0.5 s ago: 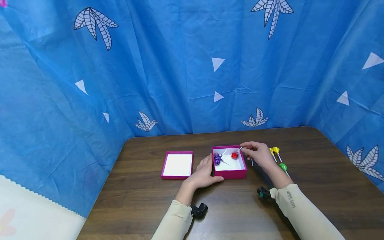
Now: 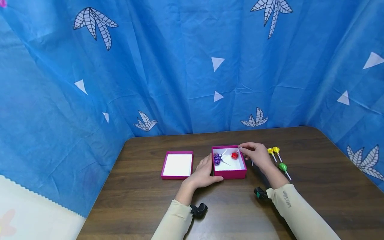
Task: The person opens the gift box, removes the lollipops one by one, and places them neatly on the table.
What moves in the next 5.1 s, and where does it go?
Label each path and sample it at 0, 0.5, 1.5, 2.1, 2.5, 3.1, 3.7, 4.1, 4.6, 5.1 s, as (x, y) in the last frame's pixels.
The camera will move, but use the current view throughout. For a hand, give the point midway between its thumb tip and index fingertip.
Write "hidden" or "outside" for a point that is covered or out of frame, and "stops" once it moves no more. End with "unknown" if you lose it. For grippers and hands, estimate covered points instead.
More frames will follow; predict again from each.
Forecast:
red lollipop: (235, 155) (235, 156) (239, 148) (257, 151) (264, 157) (270, 165) stops
right hand: (240, 148) (241, 148) (248, 143) (265, 154) (269, 166) (273, 176) (273, 180) (274, 181) (274, 179) (272, 175)

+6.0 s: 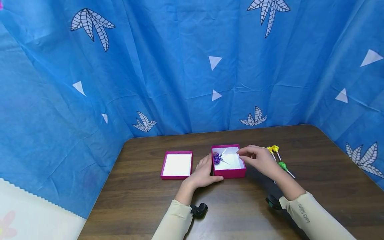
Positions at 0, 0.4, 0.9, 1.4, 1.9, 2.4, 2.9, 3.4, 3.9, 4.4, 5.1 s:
purple lollipop: (217, 161) (217, 161) (217, 161) (217, 161) (217, 160) (218, 159) (219, 156) (223, 152) (235, 150) (251, 153) (262, 164)
right hand: (240, 158) (230, 157) (220, 158) (216, 160) (215, 162) (215, 163) (216, 158) (221, 152) (234, 151) (252, 152) (263, 163)

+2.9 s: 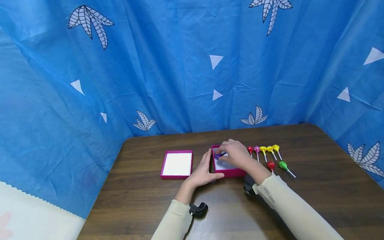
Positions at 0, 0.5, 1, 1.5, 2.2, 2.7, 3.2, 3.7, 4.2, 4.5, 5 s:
purple lollipop: (220, 156) (224, 151) (236, 150) (252, 153) (263, 164) (263, 168) stops
right hand: (217, 158) (222, 152) (235, 151) (253, 152) (264, 163) (264, 167) (264, 169) (264, 167) (260, 158) (249, 149) (225, 150)

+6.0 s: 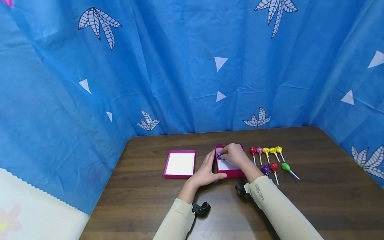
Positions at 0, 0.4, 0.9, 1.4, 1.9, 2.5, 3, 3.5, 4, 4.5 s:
purple lollipop: (220, 157) (220, 158) (220, 159) (220, 159) (220, 156) (233, 151) (250, 155) (275, 154) (295, 159) (295, 166)
right hand: (221, 156) (221, 157) (219, 158) (219, 158) (220, 154) (234, 151) (251, 154) (276, 151) (296, 155) (296, 162)

